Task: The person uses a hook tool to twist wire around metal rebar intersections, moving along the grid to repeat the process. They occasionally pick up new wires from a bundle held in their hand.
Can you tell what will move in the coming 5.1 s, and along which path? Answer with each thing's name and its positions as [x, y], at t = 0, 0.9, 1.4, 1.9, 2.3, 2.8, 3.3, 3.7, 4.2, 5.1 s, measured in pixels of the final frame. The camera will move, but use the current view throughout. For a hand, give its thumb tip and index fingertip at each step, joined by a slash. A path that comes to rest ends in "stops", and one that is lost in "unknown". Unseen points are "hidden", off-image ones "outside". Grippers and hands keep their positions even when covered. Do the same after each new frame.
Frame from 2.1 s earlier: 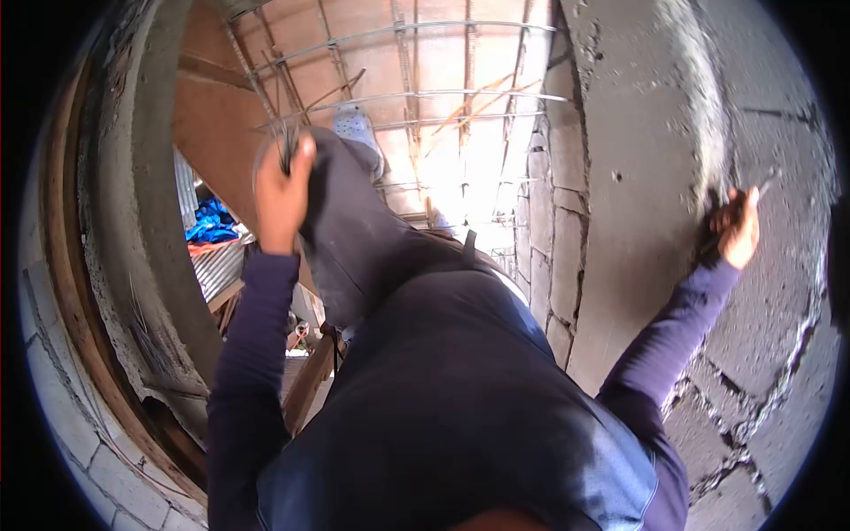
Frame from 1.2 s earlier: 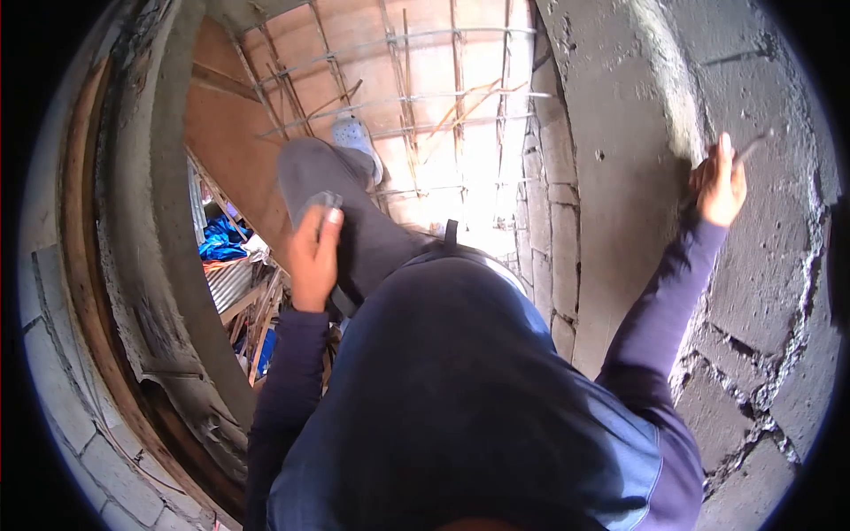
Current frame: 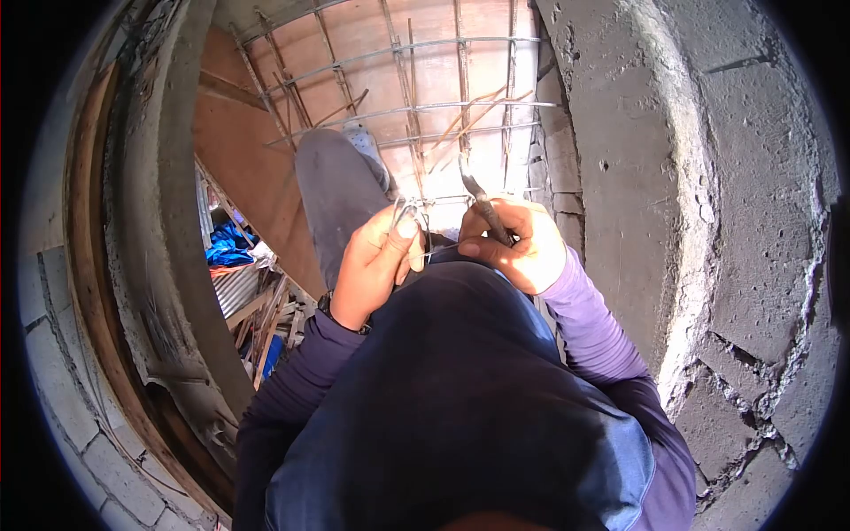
metal rebar-tying hook tool: [486, 210] [479, 236] [487, 198] [497, 150] [416, 211] [390, 235] [385, 229] [393, 233] [382, 203] [395, 155]
bundle of bent tie wires: [408, 212] [380, 213] [339, 222] [294, 237] [350, 262] [380, 264] [373, 255] [320, 203] [376, 219] [367, 204]
left hand: [413, 220]/[417, 247] [407, 206]/[428, 226] [353, 207]/[383, 228] [304, 227]/[330, 249] [380, 273]/[379, 292] [392, 273]/[392, 298] [367, 251]/[377, 291] [312, 194]/[329, 230] [383, 216]/[402, 219] [387, 205]/[392, 188]
right hand: [471, 251]/[474, 240] [461, 278]/[488, 260] [461, 241]/[493, 235] [467, 200]/[501, 201] [424, 249]/[423, 227] [403, 273]/[392, 259] [392, 267]/[395, 247] [413, 277]/[423, 254] [379, 247]/[400, 224] [387, 184]/[400, 185]

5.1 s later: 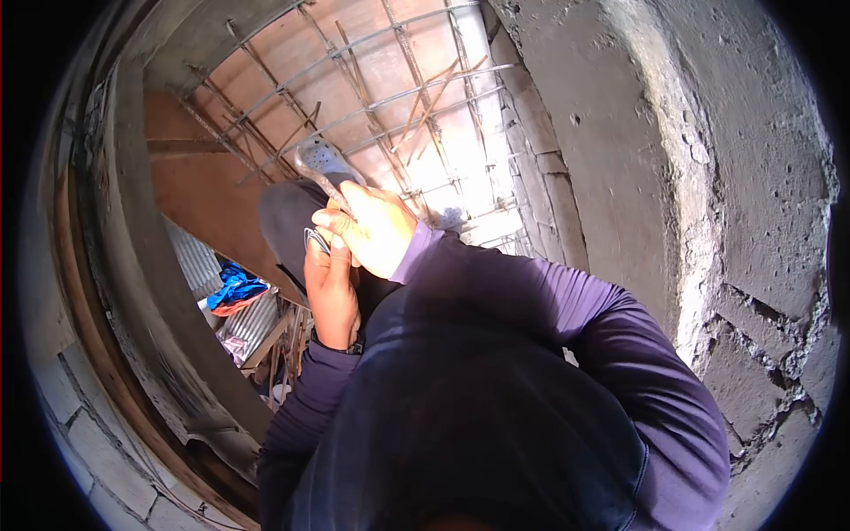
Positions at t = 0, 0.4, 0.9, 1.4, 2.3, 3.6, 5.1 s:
metal rebar-tying hook tool: [327, 186] [374, 184] [446, 177] [457, 168] [470, 207] [408, 146] [413, 146]
bundle of bent tie wires: [317, 240] [321, 219] [370, 202] [400, 152] [361, 154] [373, 134] [376, 141]
single tie wire: hidden hidden [411, 183] [428, 168] hidden [379, 130] [381, 136]
left hand: [336, 237]/[339, 216] [348, 218]/[356, 214] [414, 205]/[416, 208] [414, 150]/[425, 174] [368, 154]/[372, 152] [379, 135]/[381, 139] [376, 128]/[380, 130]
right hand: [325, 219]/[342, 214] [393, 201]/[394, 192] [435, 183]/[448, 190] [449, 162]/[458, 195] [465, 212]/[463, 208] [410, 149]/[416, 153] [417, 148]/[419, 159]

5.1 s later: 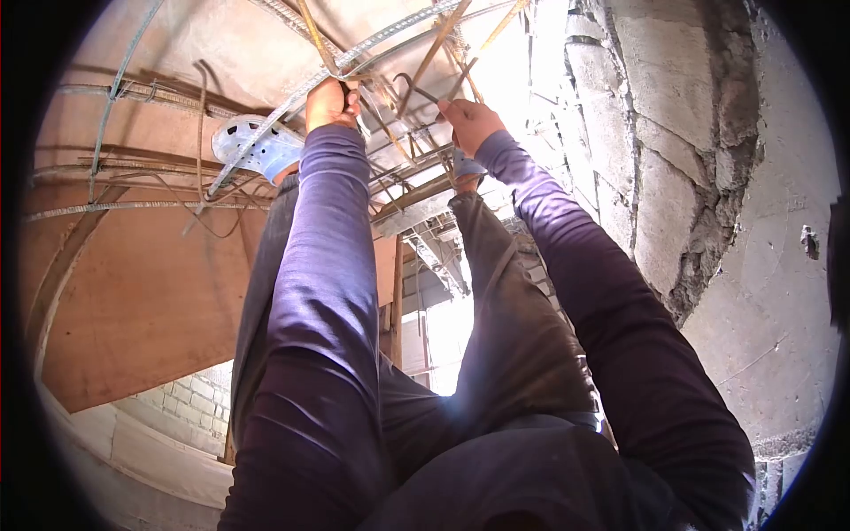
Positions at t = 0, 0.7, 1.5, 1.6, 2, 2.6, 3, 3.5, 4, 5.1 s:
metal rebar-tying hook tool: [428, 96] [412, 91] [442, 108] [463, 125] [392, 62] [326, 34] [318, 40] [315, 27] [314, 28] [318, 35]
bundle of bent tie wires: [345, 93] [357, 101] [357, 104] [358, 104] hidden hidden hidden [328, 79] [330, 79] hidden
single tie wire: [353, 81] [364, 91] [372, 86] [373, 85] [362, 85] [356, 92] [356, 87] [353, 79] stops
left hand: [340, 68]/[350, 69] [351, 79]/[356, 84] [361, 84]/[367, 84] [361, 84]/[369, 83] [354, 90]/[366, 90] [351, 94]/[363, 94] [358, 90]/[366, 91] [351, 86]/[361, 87] stops
right hand: [439, 103]/[441, 118] [419, 97]/[433, 102] [434, 114]/[446, 128] [449, 132]/[451, 147] [375, 109]/[398, 116] [314, 26]/[335, 14] [292, 16]/[327, 11] [305, 7]/outside [292, 10]/outside [286, 6]/outside

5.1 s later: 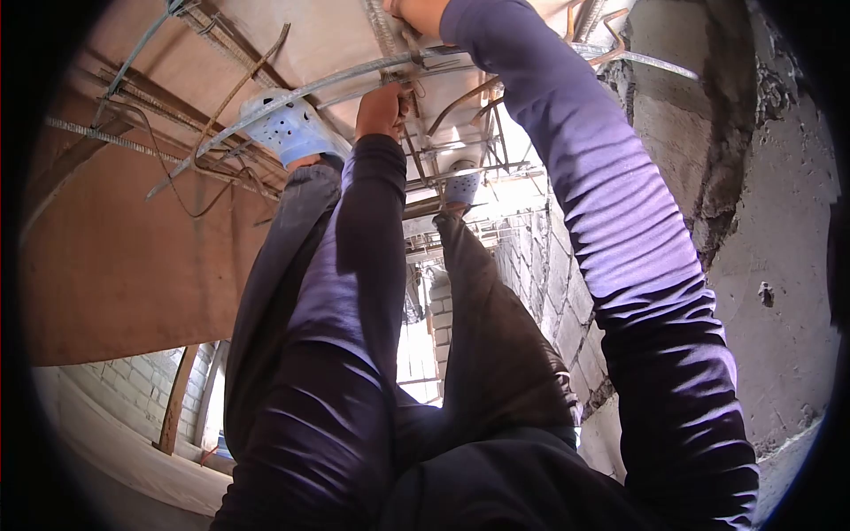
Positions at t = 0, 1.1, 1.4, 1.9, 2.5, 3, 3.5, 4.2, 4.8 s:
metal rebar-tying hook tool: [412, 38] [514, 201] [483, 139] [449, 117] [432, 126] stops
bundle of bent tie wires: hidden hidden hidden [391, 102] [392, 97] [387, 78] [383, 98] [398, 102] [421, 67]
single tie wire: [409, 90] [408, 83] [403, 82] [408, 85] [412, 86] [413, 92] [410, 93] [414, 96] [430, 96]
left hand: [402, 90]/[412, 93] [396, 89]/[407, 88] [396, 88]/[397, 99] [397, 90]/[396, 95] [401, 86]/[410, 84] [401, 90]/[408, 91] [395, 105]/[392, 109] [400, 100]/[404, 108] [449, 71]/[434, 76]
right hand: outside/[422, 3] [515, 228]/[511, 220] [490, 159]/[491, 153] [459, 131]/[464, 127] [443, 136]/[424, 144] [435, 137]/[419, 143] [441, 133]/[427, 139] [431, 146]/[437, 145] [430, 146]/[432, 149]

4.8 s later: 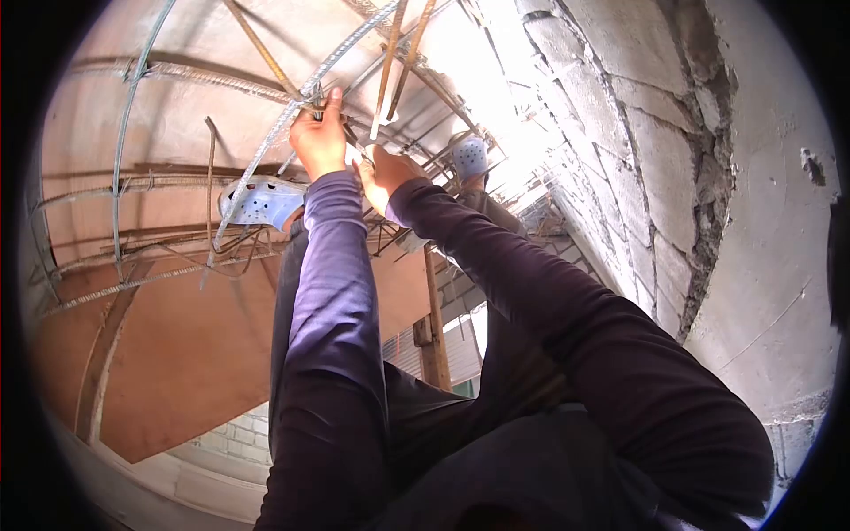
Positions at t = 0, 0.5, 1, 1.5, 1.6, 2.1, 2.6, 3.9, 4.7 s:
metal rebar-tying hook tool: [359, 146] [359, 143] [360, 151] [344, 173] [342, 175] [364, 161] [399, 126] [392, 158] [401, 118]
bundle of bent tie wires: [315, 104] [313, 100] [305, 96] [308, 95] [306, 96] [299, 102] [292, 110] [300, 103] [306, 100]
left hand: [338, 91]/[334, 100] [337, 97]/[336, 102] [335, 94]/[329, 98] [344, 83]/[332, 108] [339, 85]/[328, 113] [325, 91]/[324, 113] [318, 94]/[319, 112] [320, 94]/[320, 108] [324, 93]/[319, 95]
right hand: [365, 163]/[376, 161] [363, 163]/[351, 160] [365, 161]/[358, 160] [335, 181]/[333, 195] [333, 192]/[346, 200] [363, 176]/[369, 173] [402, 131]/[414, 132] [393, 171]/[401, 177] [409, 123]/[424, 125]

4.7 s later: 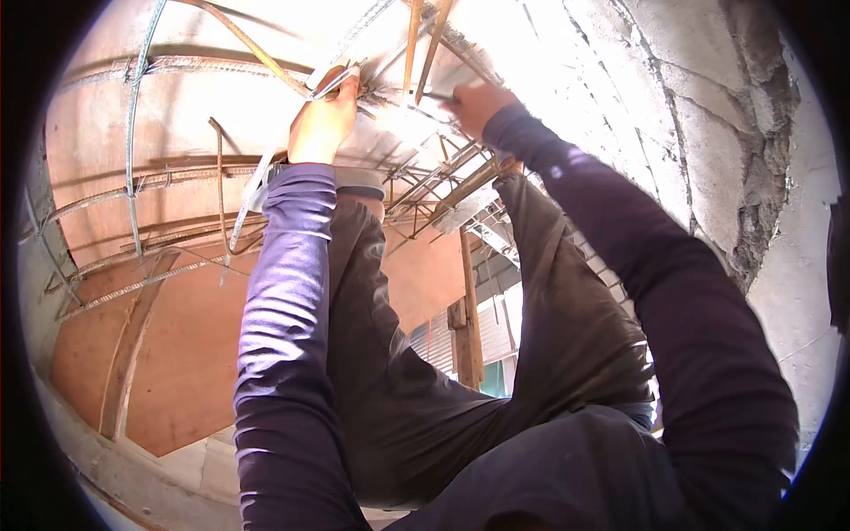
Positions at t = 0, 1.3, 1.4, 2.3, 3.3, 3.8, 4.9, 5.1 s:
metal rebar-tying hook tool: [438, 98] [441, 85] [441, 88] [400, 108] [399, 118] stops
bundle of bent tie wires: [332, 82] [97, 275] [62, 189] [222, 65] [242, 61] hidden hidden hidden
single tie wire: [375, 98] [361, 99] [360, 100] hidden hidden [351, 97] stops
left hand: [353, 74]/[347, 76] [127, 329]/[171, 302] [70, 205]/[115, 180] [265, 58]/[255, 62] [270, 61]/[260, 66] unknown
right hand: [448, 105]/[464, 106] [435, 119]/[440, 115] [433, 121]/[437, 119] [406, 113]/[417, 132] [448, 116]/[449, 115] [409, 137]/[416, 160] [409, 122]/[436, 130] [401, 126]/[433, 133]

